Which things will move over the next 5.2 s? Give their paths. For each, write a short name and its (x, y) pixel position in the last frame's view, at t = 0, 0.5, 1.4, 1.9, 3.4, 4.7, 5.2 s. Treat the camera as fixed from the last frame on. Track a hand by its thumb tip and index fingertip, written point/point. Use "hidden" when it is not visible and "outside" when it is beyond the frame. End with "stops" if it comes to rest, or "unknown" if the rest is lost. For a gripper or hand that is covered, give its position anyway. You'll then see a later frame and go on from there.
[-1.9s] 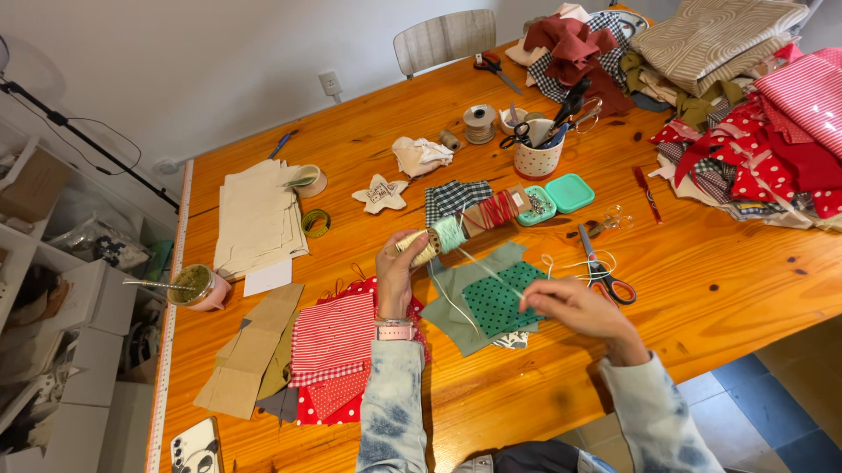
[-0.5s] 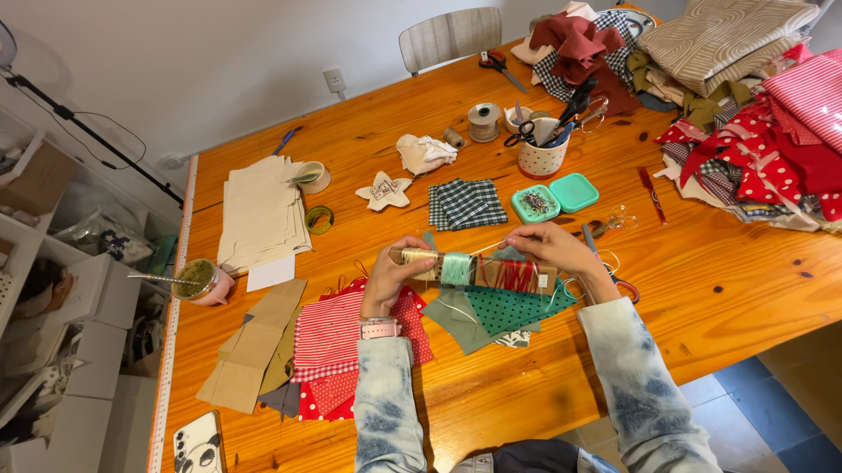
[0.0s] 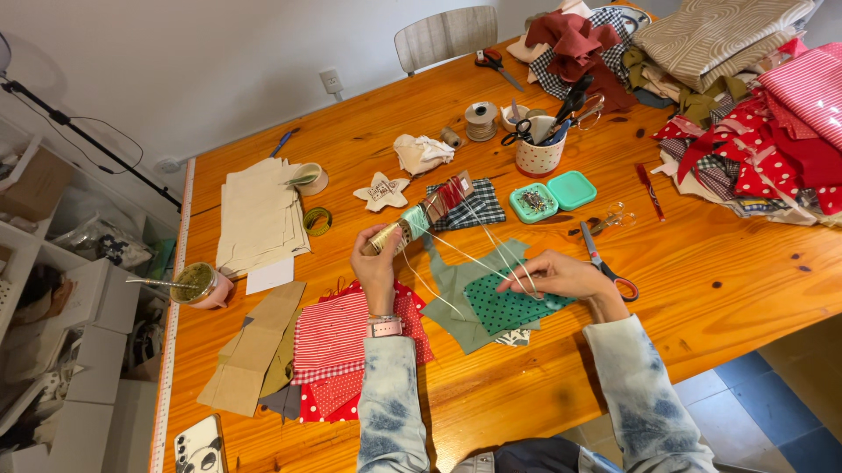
cardboard card wound with red, mint and cream cords: (424, 214) (419, 220) (456, 218) (459, 255) (316, 214) (432, 189) (456, 202)
long cream cord: (484, 265) (509, 225) (460, 263) (501, 247) (456, 246) (484, 249) (479, 242)
left hand: (406, 227)/(387, 224) (403, 233)/(386, 227) (443, 232)/(427, 223) (432, 260)/(417, 241) (290, 244)/(278, 248) (398, 211)/(381, 211) (431, 215)/(409, 210)
right hand: (512, 287)/(502, 285) (565, 232)/(552, 231) (443, 256)/(458, 237) (493, 228)/(489, 225) (607, 263)/(592, 253) (529, 251)/(512, 261) (470, 222)/(476, 215)

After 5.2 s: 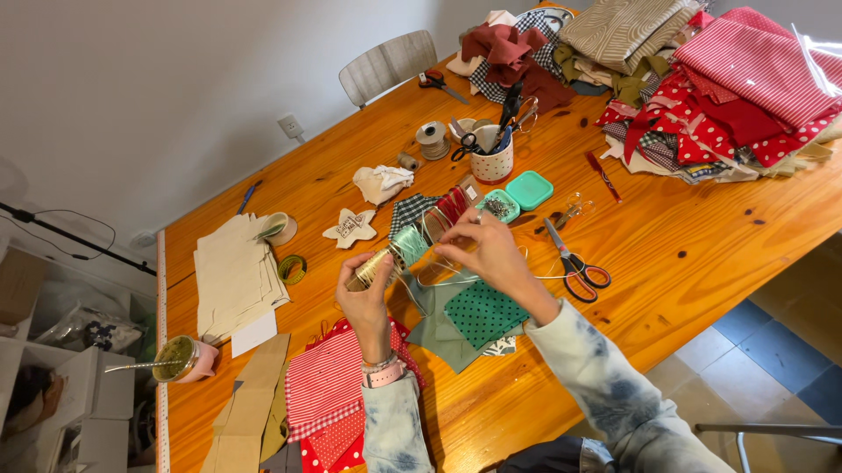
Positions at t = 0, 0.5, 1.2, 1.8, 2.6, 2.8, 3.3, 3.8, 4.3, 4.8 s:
cardboard card wound with red, mint and cream cords: (418, 235) (426, 257) (400, 242) (390, 240) (428, 268) (431, 275) (442, 287) (409, 242) (353, 237) (344, 251)
long cream cord: (450, 269) (458, 224) (439, 266) (447, 277) (446, 201) (435, 195) (427, 139) (462, 263) (432, 273) (413, 261)
left hand: (396, 254)/(374, 253) (406, 267)/(386, 261) (372, 263)/(354, 259) (363, 262)/(344, 262) (407, 277)/(387, 268) (411, 281)/(395, 271) (411, 289)/(401, 280) (380, 263)/(362, 258) (349, 263)/(327, 263) (347, 270)/(333, 265)
right hand: (437, 252)/(442, 244) (466, 194)/(467, 188) (444, 271)/(442, 239) (460, 249)/(461, 229) (446, 151)/(443, 140) (452, 118)/(426, 112) (423, 29)/(390, 32) (489, 261)/(479, 247) (481, 258)/(474, 267) (460, 262)/(453, 275)

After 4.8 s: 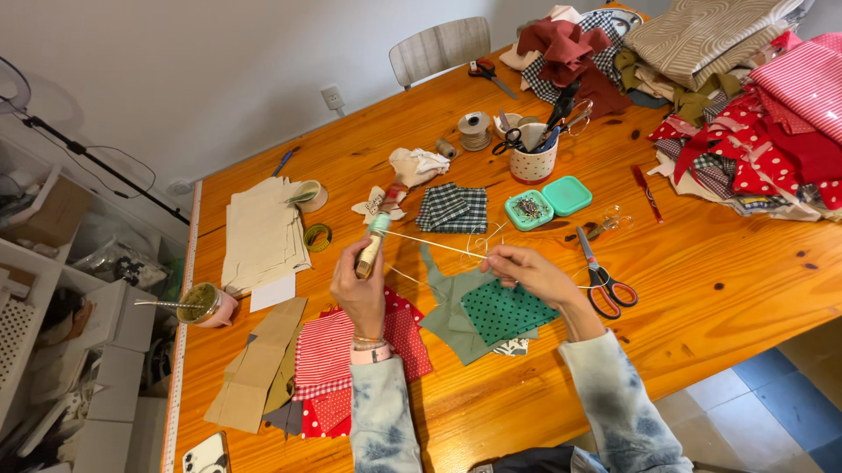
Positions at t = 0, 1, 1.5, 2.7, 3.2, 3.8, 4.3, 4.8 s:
cardboard card wound with red, mint and cream cords: (380, 226) (341, 253) (349, 269) stops
long cream cord: (443, 247) (460, 236) (465, 232) (493, 234) (496, 235) (503, 233) (513, 235) (519, 242)
left hand: (378, 246)/(366, 239) (344, 254)/(355, 265) (409, 230)/(421, 245) (465, 230)/(469, 243) (530, 256)/(510, 233) (491, 241)/(491, 226) (498, 240)/(499, 238) (496, 243)/(502, 245)
right hand: (490, 255)/(482, 267) (553, 224)/(549, 231) (514, 228)/(512, 226) (527, 230)/(525, 235) (501, 213)/(496, 218) (530, 227)/(529, 217) (533, 233)/(531, 220) (540, 240)/(540, 241)

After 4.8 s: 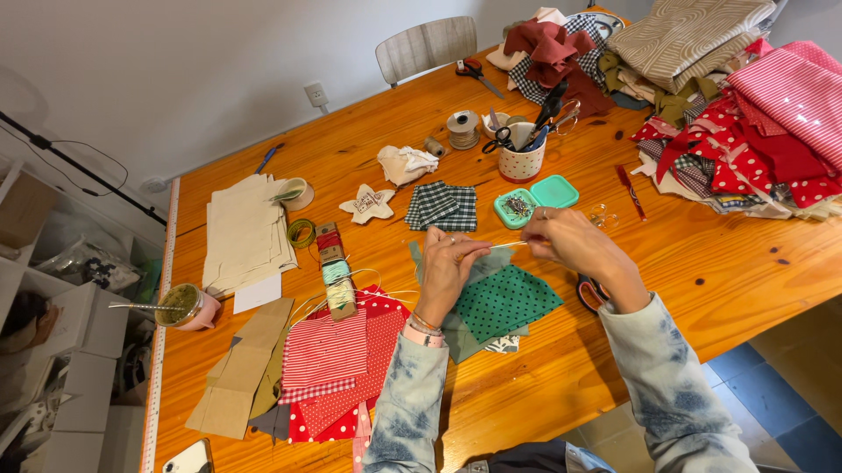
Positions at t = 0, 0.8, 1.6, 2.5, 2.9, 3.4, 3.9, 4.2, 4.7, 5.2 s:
scissors with orange and black handles: (588, 286) (588, 286) (586, 264) (501, 272) (497, 260) (506, 270) (509, 267) (527, 258) (593, 269) (599, 279)
stack of green fabric scraps with polka-dot piece on top: (491, 302) (491, 302) (491, 302) (491, 302) (491, 302) (491, 302) (491, 302) (491, 302) (491, 302) (507, 322)
long cream cord: (508, 244) (487, 237) (479, 235) (483, 227) (485, 229) (493, 232) (493, 230) (495, 273) (511, 295) (511, 295)
short piece of cream cord: hidden hidden hidden hidden hidden hidden hidden (484, 229) (476, 256) (490, 281)
left hand: (486, 246)/(492, 248) (475, 229)/(481, 222) (471, 228)/(473, 224) (469, 227)/(471, 234) (468, 228)/(470, 235) (476, 229)/(477, 237) (475, 226)/(479, 233) (469, 227)/(471, 234) (481, 271)/(475, 267) (485, 298)/(479, 300)
right hand: (529, 243)/(529, 244) (473, 252)/(477, 242) (594, 287)/(600, 277) (513, 292)/(475, 292) (502, 280)/(475, 277) (505, 289)/(488, 290) (505, 284)/(485, 286) (519, 283)/(516, 270) (600, 295)/(601, 285) (503, 379)/(488, 353)

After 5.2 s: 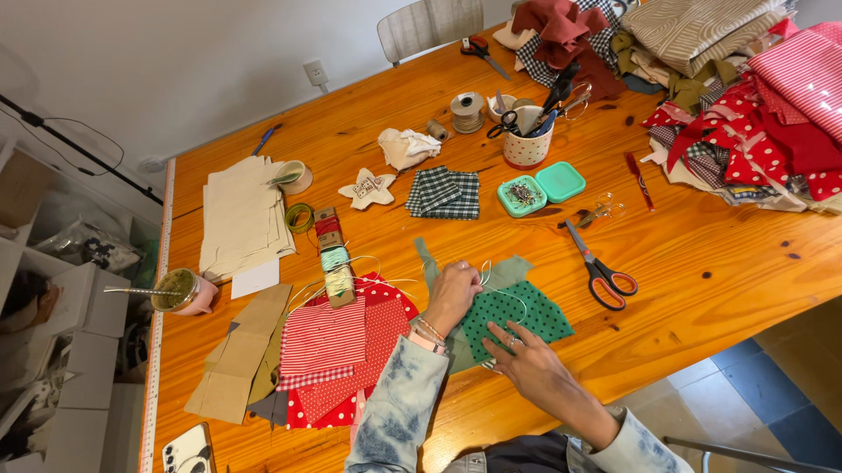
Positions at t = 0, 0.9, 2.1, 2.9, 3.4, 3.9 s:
scissors with orange and black handles: (593, 267) (593, 267) (593, 267) (593, 267) (591, 263) (509, 302)
stack of green fabric scraps with polka-dot piece on top: (503, 313) (492, 351) stops
long cream cord: (510, 297) (510, 297) (503, 291) (494, 251) (484, 254) (473, 259)
short piece of cream cord: (485, 272) (497, 254) (508, 260) stops
left hand: (482, 286)/(476, 288) (474, 243)/(474, 241) (488, 302)/(486, 299) (439, 259)/(436, 257) stops
right hand: (497, 367)/(483, 341) (515, 247)/(513, 225) (513, 306)/(510, 298) (555, 248)/(549, 243) (598, 289)/(604, 275) (497, 311)/(490, 318)

